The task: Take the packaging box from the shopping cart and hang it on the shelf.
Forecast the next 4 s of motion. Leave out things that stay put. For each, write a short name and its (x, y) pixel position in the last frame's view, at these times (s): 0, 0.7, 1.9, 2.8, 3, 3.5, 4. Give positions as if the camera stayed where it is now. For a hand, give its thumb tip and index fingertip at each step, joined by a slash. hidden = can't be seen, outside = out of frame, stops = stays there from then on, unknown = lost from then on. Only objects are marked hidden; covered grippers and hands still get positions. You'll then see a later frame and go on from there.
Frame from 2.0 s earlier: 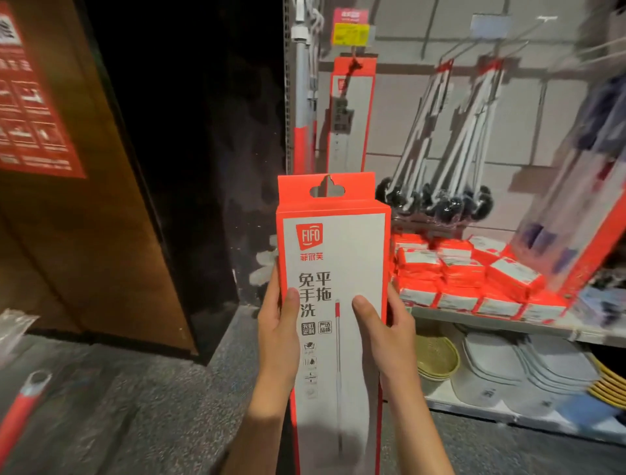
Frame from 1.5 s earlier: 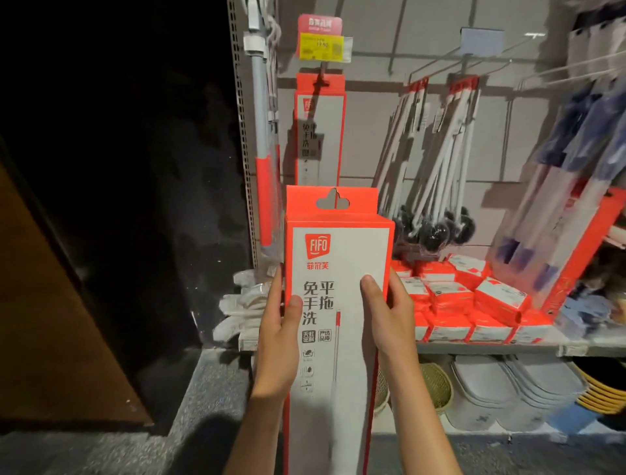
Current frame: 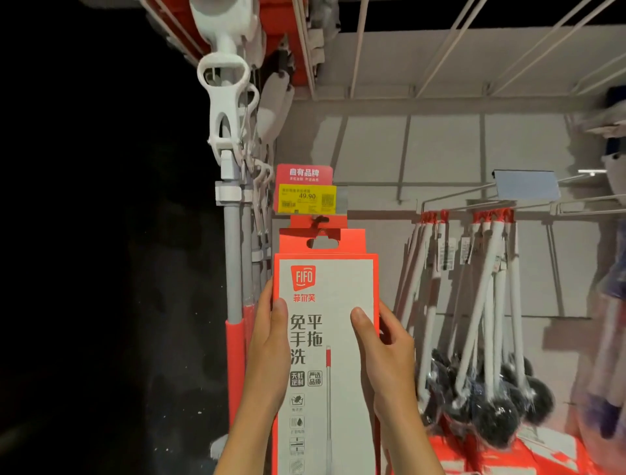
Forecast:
red and white mop box: (327, 382) (312, 349) (317, 332) (316, 341) (317, 340) (322, 336) (322, 336)
left hand: (284, 297)/(285, 277) (269, 272)/(271, 248) (284, 255)/(293, 255) (288, 283)/(298, 280) (292, 300)/(296, 289) (285, 446)/(267, 405) outside
right hand: (355, 313)/(361, 290) (340, 283)/(347, 263) (335, 267)/(345, 255) (339, 292)/(343, 276) (344, 307)/(349, 289) (333, 422)/(331, 385) outside

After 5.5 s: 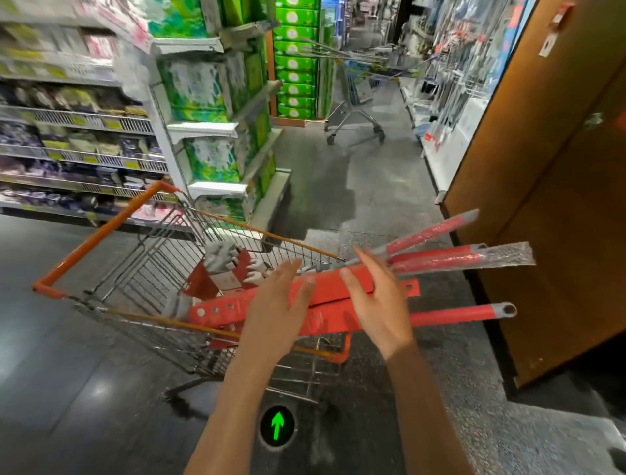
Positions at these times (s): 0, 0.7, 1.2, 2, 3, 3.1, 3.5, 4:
red and white mop box: (293, 292) (293, 292) (286, 297) (278, 281) (250, 232) (244, 230) (231, 215) (235, 165)
left hand: (312, 273)/(301, 252) (339, 257)/(337, 256) (349, 271)/(348, 268) (340, 264)/(335, 250) (259, 218)/(251, 190) (244, 211)/(237, 185) (207, 170)/(210, 157) (195, 78)/(219, 76)
right hand: (342, 266)/(352, 242) (365, 259)/(386, 258) (376, 262)/(373, 272) (364, 239)/(359, 254) (291, 195)/(291, 185) (274, 196)/(277, 190) (240, 179)/(246, 174) (253, 110)/(264, 94)

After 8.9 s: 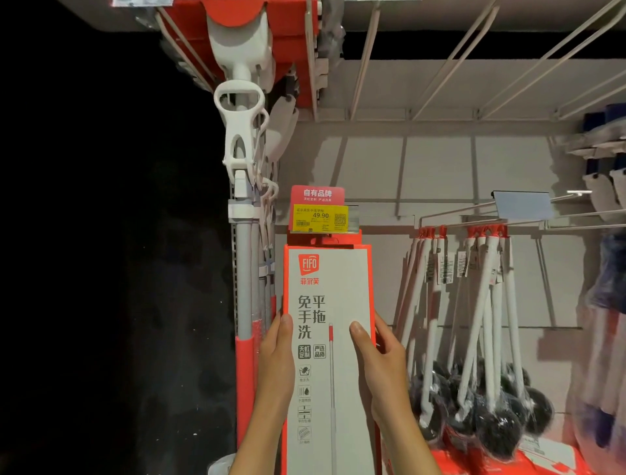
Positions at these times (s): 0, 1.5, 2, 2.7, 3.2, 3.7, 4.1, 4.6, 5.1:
red and white mop box: (331, 367) (327, 368) (316, 366) (321, 367) stops
left hand: (293, 317)/(310, 319) (296, 320)/(304, 312) (285, 348)/(296, 337) outside/(252, 463) unknown
right hand: (352, 325)/(359, 304) (346, 326)/(356, 308) (340, 359)/(347, 339) outside/(346, 463) outside unknown

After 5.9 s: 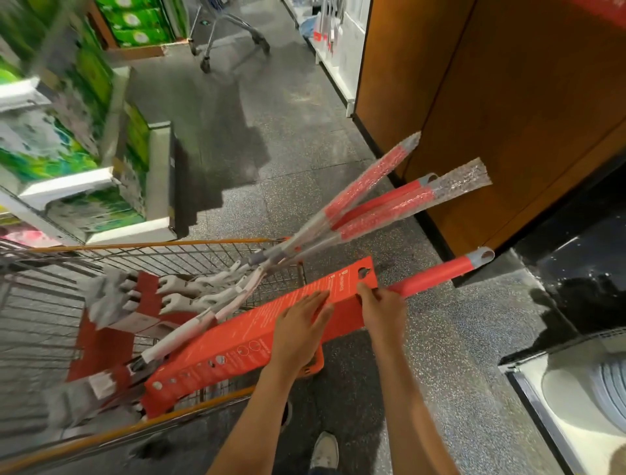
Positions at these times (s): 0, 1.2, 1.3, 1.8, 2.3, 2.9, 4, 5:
red and white mop box: (259, 338) (124, 364) (116, 362) outside hidden hidden hidden hidden
left hand: (331, 301)/(328, 287) (50, 429)/outside (2, 435)/outside unknown
right hand: (359, 281)/(357, 303) (113, 352)/(147, 302) (97, 355)/(127, 310) unknown

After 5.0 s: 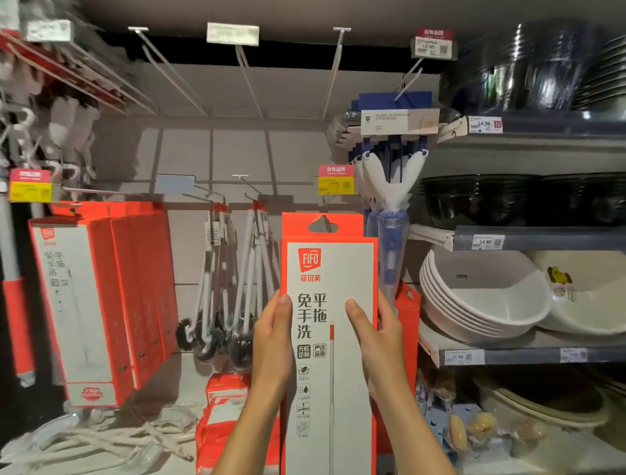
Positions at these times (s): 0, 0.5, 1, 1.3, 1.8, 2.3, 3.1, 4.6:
red and white mop box: (330, 372) (329, 313) (333, 288) (336, 283) (338, 281) (334, 282) (330, 280) (333, 264)
left hand: (287, 294)/(307, 295) (300, 261)/(315, 261) (307, 243)/(320, 246) (311, 238)/(322, 243) (314, 237)/(326, 241) (311, 233)/(322, 236) (311, 235)/(320, 237) (316, 250)/(319, 247)
right hand: (348, 301)/(356, 278) (345, 268)/(355, 252) (347, 249)/(355, 234) (348, 244)/(356, 230) (350, 243)/(356, 230) (342, 239)/(344, 232) (335, 239)/(340, 239) (345, 252)/(343, 246)

